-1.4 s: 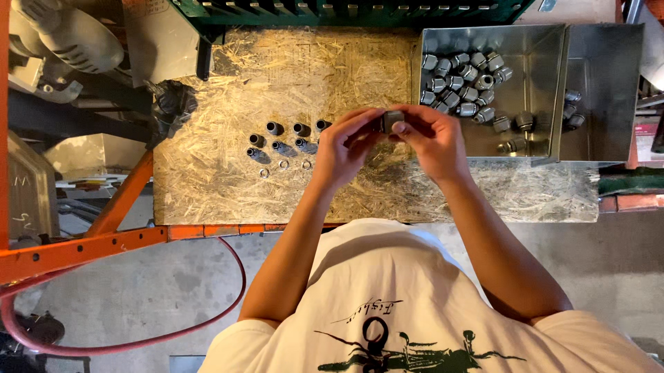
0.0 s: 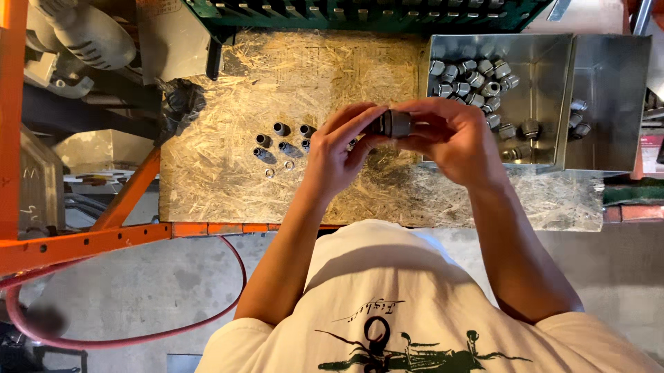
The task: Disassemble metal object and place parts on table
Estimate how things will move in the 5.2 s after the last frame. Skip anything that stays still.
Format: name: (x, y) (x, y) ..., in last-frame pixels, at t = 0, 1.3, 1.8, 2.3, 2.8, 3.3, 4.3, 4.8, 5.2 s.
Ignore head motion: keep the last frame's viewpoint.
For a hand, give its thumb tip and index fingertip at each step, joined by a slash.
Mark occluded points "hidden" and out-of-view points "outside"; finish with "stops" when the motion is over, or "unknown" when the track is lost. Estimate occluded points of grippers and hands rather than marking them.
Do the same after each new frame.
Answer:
gray threaded connector body: (384, 123) (386, 125) (381, 123) (382, 126) (384, 127) (381, 121) (384, 122) (380, 113) (358, 106)
left hand: (385, 133)/(383, 105) (384, 135)/(383, 108) (384, 135)/(379, 108) (383, 137)/(380, 111) (382, 137)/(380, 109) (382, 134)/(378, 107) (383, 134)/(380, 106) (372, 124)/(369, 96) (351, 119)/(345, 94)
right hand: (400, 134)/(396, 110) (400, 134)/(390, 112) (400, 128)/(385, 115) (402, 127)/(389, 113) (394, 137)/(391, 105) (394, 154)/(396, 100) (409, 110)/(387, 112) (399, 136)/(404, 100) (394, 121)/(390, 101)

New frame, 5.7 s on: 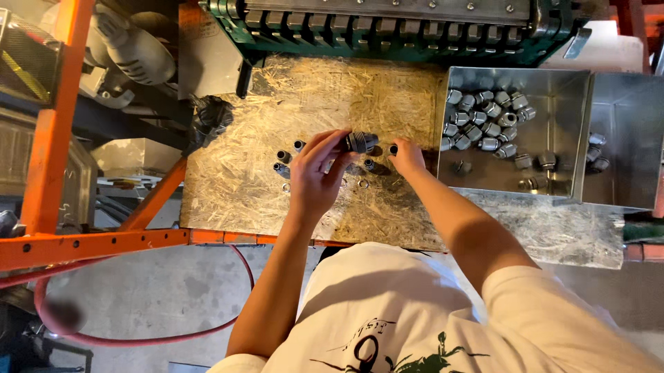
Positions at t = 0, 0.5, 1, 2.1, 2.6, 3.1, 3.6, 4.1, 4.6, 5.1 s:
gray threaded connector body: (361, 142) (381, 135) (387, 141) (402, 127) stops
thin metal locknut ring: hidden (370, 135) hidden (424, 126) (424, 126) (426, 129) stops
left hand: (354, 152)/(347, 131) (373, 146)/(368, 124) (402, 157)/(399, 123) (414, 144)/(414, 108) (412, 144)/(409, 106) (412, 145)/(410, 109) (408, 146)/(403, 111) (407, 142)/(405, 108) (404, 145)/(405, 116) (407, 141)/(406, 110)
right hand: (390, 156)/(392, 144) (396, 127)/(391, 115) (400, 137)/(405, 123) (422, 134)/(423, 108) (434, 127)/(430, 98) (448, 113)/(435, 93) (415, 142)/(419, 118) (411, 150)/(417, 99) (416, 144)/(421, 120) (416, 146)/(416, 110)

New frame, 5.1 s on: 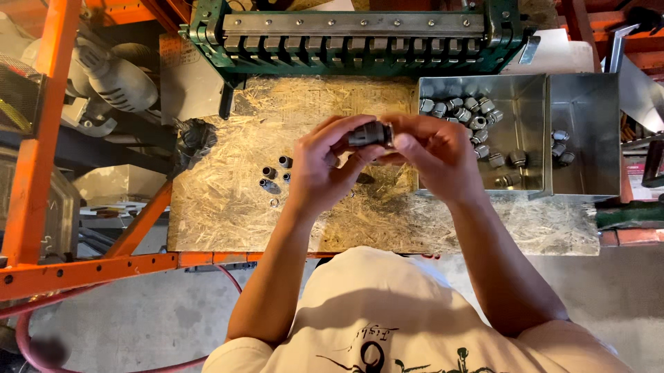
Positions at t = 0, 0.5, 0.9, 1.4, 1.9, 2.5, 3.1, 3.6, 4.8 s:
gray threaded connector body: (367, 135) (364, 131) (378, 168) stops
thin metal locknut ring: (390, 135) (407, 128) (421, 145) (410, 195) (382, 199) (377, 194) stops
assembled gray cable connector: (481, 151) (481, 151) (481, 151) (481, 151) (481, 151) (481, 151) (481, 151) (471, 139) (385, 116)
left hand: (376, 144)/(372, 116) (367, 137)/(365, 123) (381, 176)/(382, 165) (381, 181)/(379, 168) (377, 196)/(377, 192) (370, 212)/(372, 208) (374, 213)/(372, 211) (369, 208)/(368, 204) (388, 148)/(387, 113)
right hand: (385, 148)/(382, 115) (399, 139)/(401, 114) (406, 156)/(412, 136) (399, 207)/(401, 192) (377, 210)/(379, 204) (370, 202)/(371, 192) (450, 155)/(455, 145) (463, 151)/(465, 139) (398, 139)/(398, 113)

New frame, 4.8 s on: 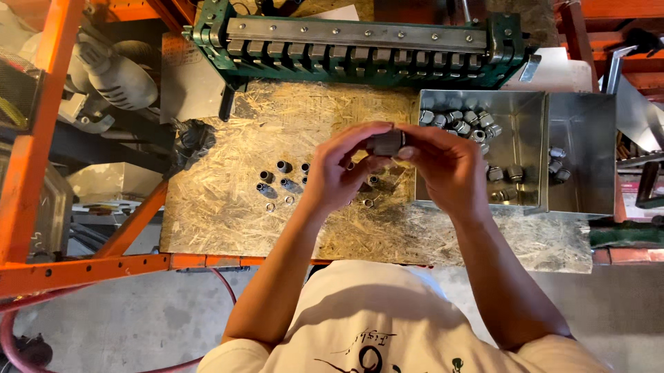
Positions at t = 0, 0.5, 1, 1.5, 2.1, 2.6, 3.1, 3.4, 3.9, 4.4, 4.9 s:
assembled gray cable connector: (387, 143) (395, 146) (393, 151) (392, 145) (401, 148) (407, 147) (405, 152) (402, 148) (403, 149) (400, 149) (411, 145)
left hand: (387, 161)/(387, 126) (398, 164)/(393, 127) (395, 166)/(397, 136) (391, 163)/(398, 135) (402, 162)/(402, 119) (381, 139)/(393, 127) (406, 170)/(405, 123) (406, 168)/(400, 113) (386, 136)/(398, 139) (400, 169)/(401, 134) (394, 140)/(397, 152)
right hand: (398, 152)/(398, 126) (406, 158)/(414, 134) (402, 158)/(404, 134) (405, 153)/(410, 127) (411, 150)/(418, 124) (417, 152)/(426, 125) (416, 151)/(424, 125) (413, 151)/(421, 123) (414, 156)/(421, 131) (412, 158)/(418, 131) (408, 157)/(415, 135)

